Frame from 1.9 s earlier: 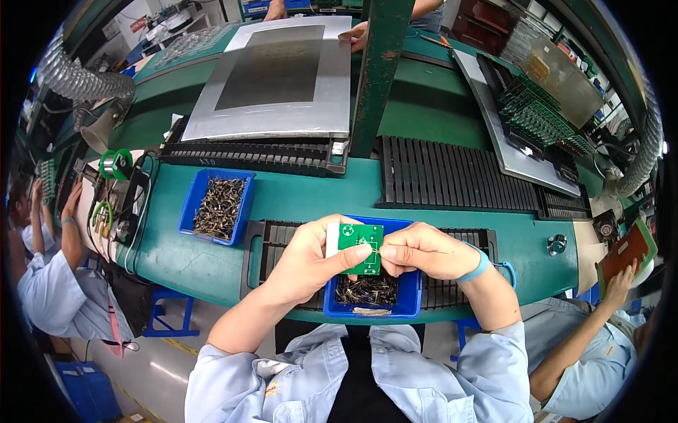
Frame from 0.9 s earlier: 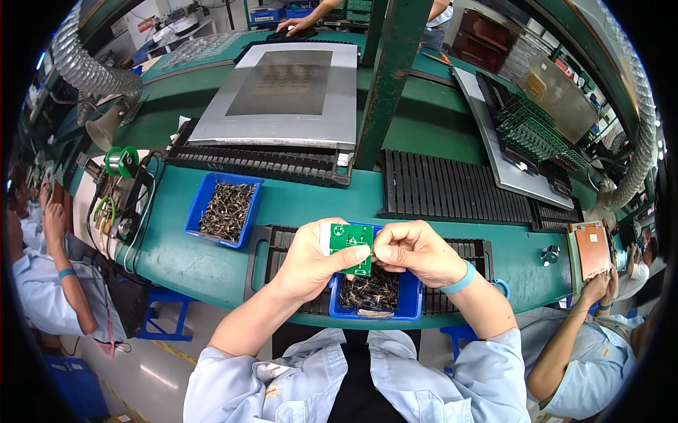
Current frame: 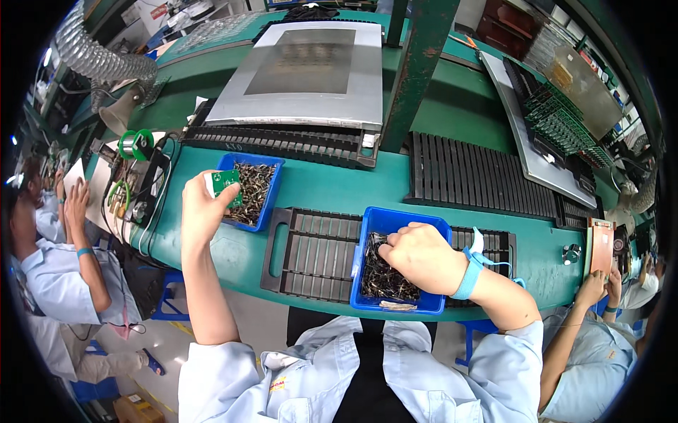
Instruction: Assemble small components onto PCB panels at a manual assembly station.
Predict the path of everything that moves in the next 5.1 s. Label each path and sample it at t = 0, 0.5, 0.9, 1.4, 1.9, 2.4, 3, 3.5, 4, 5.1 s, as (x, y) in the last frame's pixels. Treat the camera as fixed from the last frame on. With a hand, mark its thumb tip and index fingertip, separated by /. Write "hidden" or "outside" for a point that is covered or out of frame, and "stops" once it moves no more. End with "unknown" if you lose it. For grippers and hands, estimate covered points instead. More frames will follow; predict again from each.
small green circuit board with white edge: (225, 188) (236, 188) (358, 219) (370, 213) (367, 221) (256, 180) (241, 182) (369, 228) (374, 232) (226, 185)
small leaded component: hidden (389, 246) (391, 227) (394, 217) (393, 231) hidden hidden hidden hidden hidden
left hand: (231, 186)/(226, 181) (235, 180)/(236, 172) (363, 220)/(364, 211) (382, 222)/(377, 206) (384, 237)/(377, 219) (275, 194)/(266, 179) (240, 182)/(242, 184) (375, 228)/(377, 228) (392, 243)/(387, 238) (227, 195)/(222, 195)
right hand: (392, 254)/(390, 246) (397, 249)/(394, 244) (399, 227)/(398, 225) (399, 217)/(405, 222) (399, 228)/(405, 232) (385, 247)/(395, 242) (395, 254)/(397, 254) (408, 249)/(407, 245) (405, 250)/(404, 245) (389, 263)/(396, 258)

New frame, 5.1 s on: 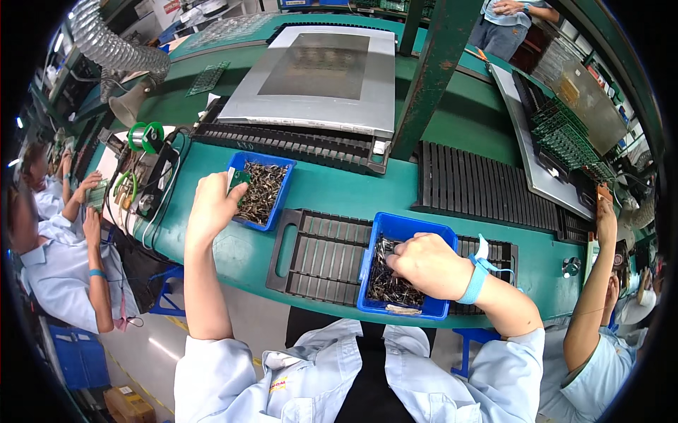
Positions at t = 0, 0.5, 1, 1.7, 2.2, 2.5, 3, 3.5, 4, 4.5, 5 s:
small green circuit board with white edge: (238, 182) (329, 211) (383, 225) (353, 227) (235, 176) (233, 175) (221, 179) (362, 216) (374, 218) (384, 238) (239, 180)
small leaded component: hidden (401, 250) (407, 235) hidden hidden hidden hidden hidden hidden hidden hidden
small leaded component: hidden hidden hidden hidden hidden hidden (399, 244) (392, 231) (400, 225) (404, 253) hidden
left hand: (239, 192)/(233, 192) (336, 210)/(333, 215) (398, 232)/(393, 230) (366, 243)/(362, 231) (247, 179)/(241, 174) (238, 173)/(235, 171) (227, 181)/(226, 185) (368, 215)/(365, 216) (389, 225)/(388, 220) (401, 253)/(395, 239) (252, 184)/(247, 176)
right hand: (396, 268)/(403, 263) (412, 252)/(412, 254) (414, 238)/(410, 237) (393, 259)/(397, 258) (398, 267)/(403, 261) (399, 259)/(403, 257) (410, 243)/(409, 244) (404, 232)/(401, 233) (407, 227)/(406, 228) (401, 246)/(404, 244) (389, 268)/(393, 262)

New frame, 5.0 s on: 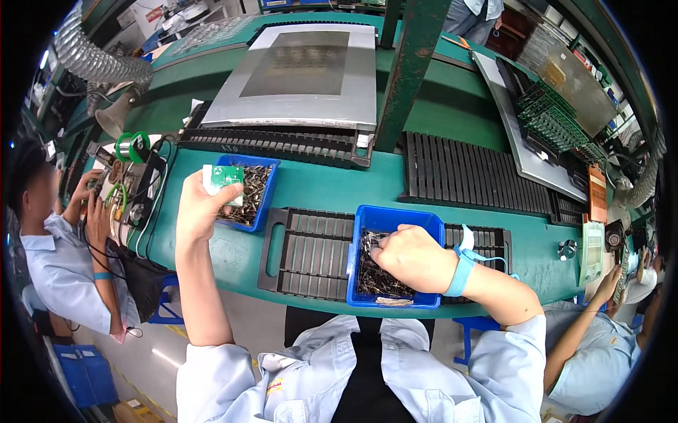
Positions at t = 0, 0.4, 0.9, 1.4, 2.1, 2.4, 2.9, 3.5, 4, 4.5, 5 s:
small green circuit board with white edge: (224, 184) (217, 188) (343, 217) (361, 213) (275, 186) (222, 187) (233, 179) (369, 216) (366, 217) (363, 227) (225, 179)
small leaded component: hidden (378, 244) (383, 234) (388, 222) hidden hidden hidden hidden hidden hidden hidden
small leaded component: hidden hidden hidden hidden hidden hidden (379, 247) (391, 221) (389, 227) (384, 241) hidden
left hand: (237, 187)/(231, 179) (222, 189)/(221, 186) (351, 222)/(347, 219) (379, 224)/(376, 218) (296, 197)/(288, 189) (226, 195)/(222, 195) (232, 179)/(229, 181) (377, 219)/(375, 210) (380, 229)/(378, 221) (376, 243)/(375, 231) (231, 184)/(230, 184)
right hand: (380, 263)/(383, 256) (395, 248)/(393, 248) (390, 230)/(390, 233) (393, 223)/(397, 229) (378, 255)/(389, 252) (377, 263)/(383, 260) (394, 252)/(392, 252) (400, 223)/(400, 228) (395, 230)/(400, 233) (385, 240)/(391, 240) (373, 260)/(372, 253)

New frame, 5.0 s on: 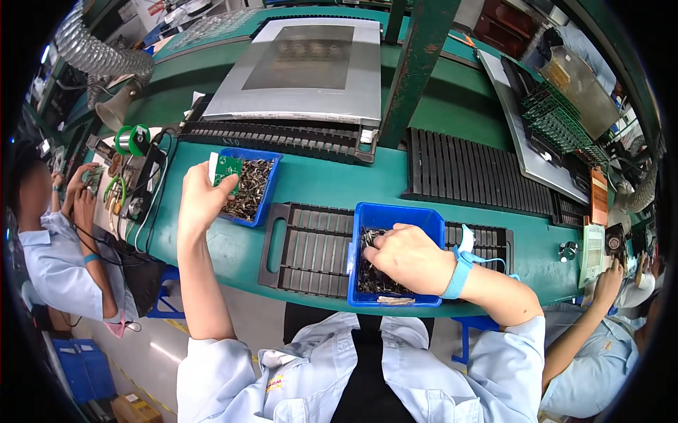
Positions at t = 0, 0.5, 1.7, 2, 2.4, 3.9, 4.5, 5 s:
small green circuit board with white edge: (226, 172) (259, 177) (372, 208) (369, 205) (372, 222) (296, 196) (322, 204) (336, 213)
small leaded component: hidden (381, 244) (393, 213) (395, 212) (393, 239) hidden hidden hidden
left hand: (232, 178)/(230, 178) (261, 176)/(260, 181) (378, 207)/(378, 206) (388, 212)/(382, 210) (389, 237)/(384, 227) (301, 196)/(295, 214) (327, 203)/(323, 221) (340, 215)/(333, 234)
right hand: (375, 257)/(374, 249) (394, 242)/(397, 248) (404, 218)/(400, 215) (401, 217)/(399, 214) (392, 234)/(393, 231) (397, 253)/(396, 247) (390, 254)/(394, 251) (396, 256)/(404, 250)

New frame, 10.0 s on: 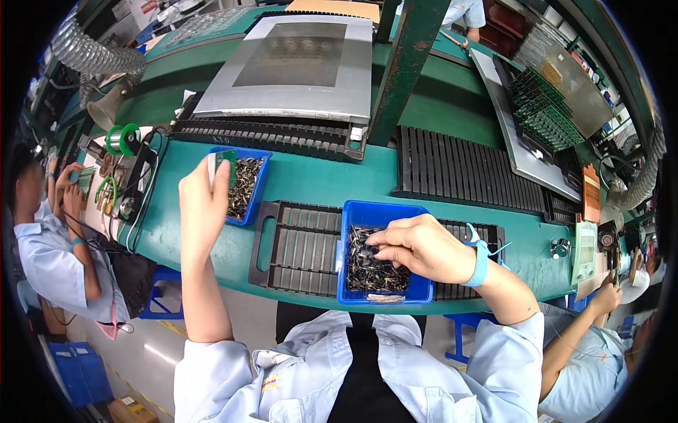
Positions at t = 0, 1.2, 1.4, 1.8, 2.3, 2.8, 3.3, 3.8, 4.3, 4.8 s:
small green circuit board with white edge: (222, 169) (358, 241) (310, 209) (228, 178) (322, 216) (362, 215) (359, 221) (307, 206) (210, 177) (323, 214)
small leaded component: hidden hidden hidden hidden (372, 236) (382, 220) (385, 236) hidden hidden hidden
left hand: (229, 170)/(224, 180) (372, 255)/(368, 244) (322, 222)/(316, 214) (225, 188)/(221, 190) (320, 215)/(316, 219) (366, 214)/(366, 213) (377, 235)/(372, 220) (317, 222)/(312, 207) (210, 182)/(206, 191) (325, 211)/(322, 224)
right hand: (384, 254)/(382, 250) (377, 254)/(378, 251) (366, 245)/(368, 242) (373, 248)/(376, 242) (386, 236)/(378, 234) (394, 224)/(390, 219) (389, 238)/(388, 232) (361, 252)/(366, 246) (377, 255)/(381, 249) (390, 240)/(386, 235)

